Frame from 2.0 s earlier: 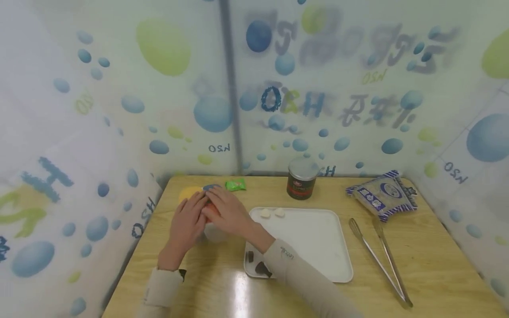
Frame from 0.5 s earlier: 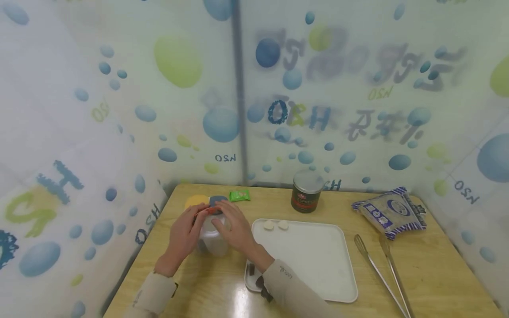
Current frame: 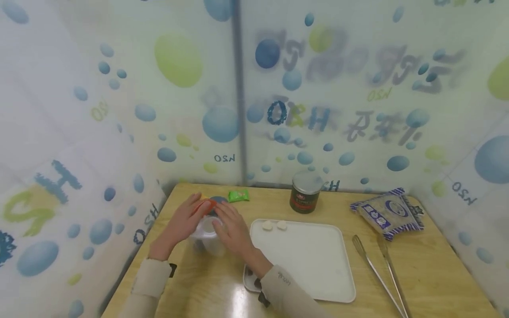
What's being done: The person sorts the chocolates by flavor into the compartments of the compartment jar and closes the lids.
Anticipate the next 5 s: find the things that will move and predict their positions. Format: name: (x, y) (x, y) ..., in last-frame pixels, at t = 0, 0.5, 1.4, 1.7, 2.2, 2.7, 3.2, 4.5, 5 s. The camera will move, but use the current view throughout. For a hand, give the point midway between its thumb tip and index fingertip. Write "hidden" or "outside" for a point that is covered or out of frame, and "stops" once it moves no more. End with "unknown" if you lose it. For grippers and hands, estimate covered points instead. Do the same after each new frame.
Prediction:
metal tongs: (384, 276) (384, 276) (384, 276) (381, 270) (374, 258) (312, 267) (294, 284) (277, 256) (235, 234)
dark chocolate piece: hidden (268, 273) (268, 273) (268, 273) (268, 273) (268, 273) (268, 273) (259, 242) (218, 222)
right hand: (209, 215) (217, 223) (375, 265) (377, 280) (373, 266) (320, 278) (305, 293) (291, 265) (251, 243)

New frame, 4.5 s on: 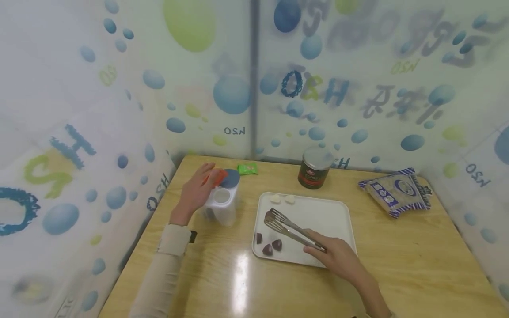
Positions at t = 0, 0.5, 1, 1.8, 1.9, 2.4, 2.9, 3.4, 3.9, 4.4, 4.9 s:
metal tongs: (294, 231) (254, 208) (247, 203) (277, 228) (282, 233) (301, 249) (303, 252) (305, 247) (287, 225) (258, 204) (246, 201)
dark chocolate piece: (270, 216) (231, 196) hidden hidden hidden hidden hidden hidden hidden hidden hidden
dark chocolate piece: (277, 245) (277, 245) (277, 245) (277, 245) (277, 245) (277, 245) (280, 240) (279, 235) (266, 212) (234, 192) hidden
right hand: (299, 239) (262, 218) (253, 212) (282, 236) (286, 241) (304, 258) (306, 261) (306, 254) (291, 233) (264, 213) (255, 210)

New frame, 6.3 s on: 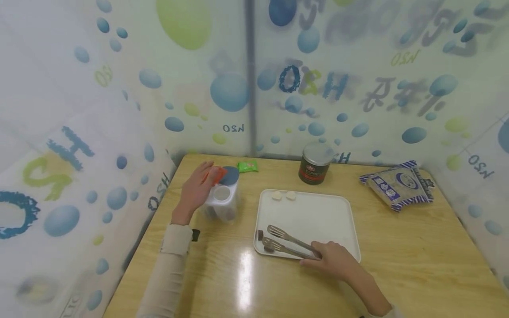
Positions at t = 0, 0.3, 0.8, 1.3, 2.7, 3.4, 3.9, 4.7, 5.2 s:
metal tongs: (291, 245) (291, 248) (290, 248) (293, 232) (245, 198) (259, 211) (280, 232) (285, 232) (273, 210)
heart-shaped dark chocolate: (269, 248) (269, 248) (270, 244) (273, 224) hidden hidden hidden hidden hidden
rectangular dark chocolate: (260, 235) (260, 235) (260, 235) (260, 235) (260, 235) (260, 235) (260, 235) (263, 224) (252, 199)
right hand: (306, 261) (305, 263) (302, 262) (305, 249) (257, 215) (270, 229) (291, 247) (296, 247) (285, 227)

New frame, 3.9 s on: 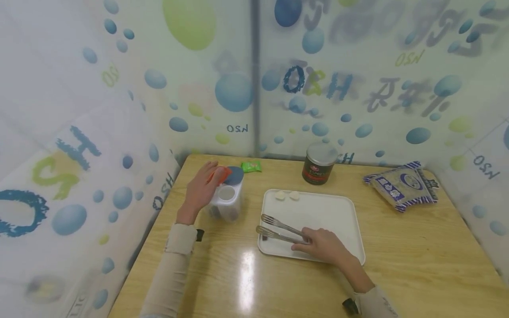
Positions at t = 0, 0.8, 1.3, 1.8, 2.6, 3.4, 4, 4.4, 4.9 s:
metal tongs: (284, 231) (291, 232) (279, 211) (253, 199) (252, 200) (311, 205) (382, 227) (387, 231) (385, 232)
rectangular dark chocolate: (265, 237) (267, 224) (257, 199) (232, 187) hidden hidden hidden hidden hidden
right hand: (296, 247) (301, 247) (289, 227) (267, 216) (261, 216) (312, 215) (383, 239) (386, 247) (384, 245)

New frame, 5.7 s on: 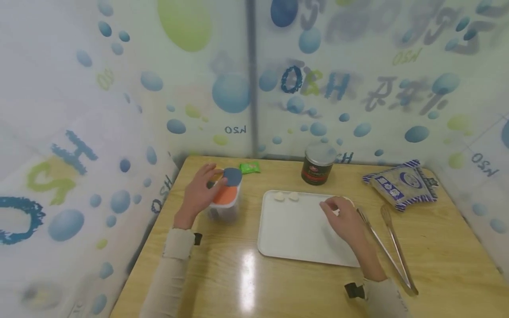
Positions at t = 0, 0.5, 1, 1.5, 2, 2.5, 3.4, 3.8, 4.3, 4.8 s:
left hand: (221, 176) (222, 178) (220, 177) (221, 177) (222, 178) (218, 175) (202, 165) (222, 179) (227, 192) (228, 198)
right hand: (320, 204) (251, 188) (218, 180) (225, 181) (230, 179) (229, 169) (229, 183) (223, 189) (227, 201) (226, 195)

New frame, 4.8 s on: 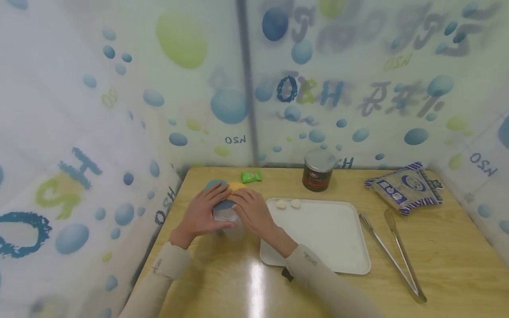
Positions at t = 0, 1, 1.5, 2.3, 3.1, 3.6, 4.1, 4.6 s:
metal tongs: (394, 254) (394, 254) (394, 254) (394, 254) (387, 241) (387, 237) (362, 228) (326, 219)
left hand: (228, 206) (222, 186) stops
right hand: (226, 203) (227, 204) (257, 213) (394, 240) (390, 252) (388, 253) (368, 242) (334, 234)

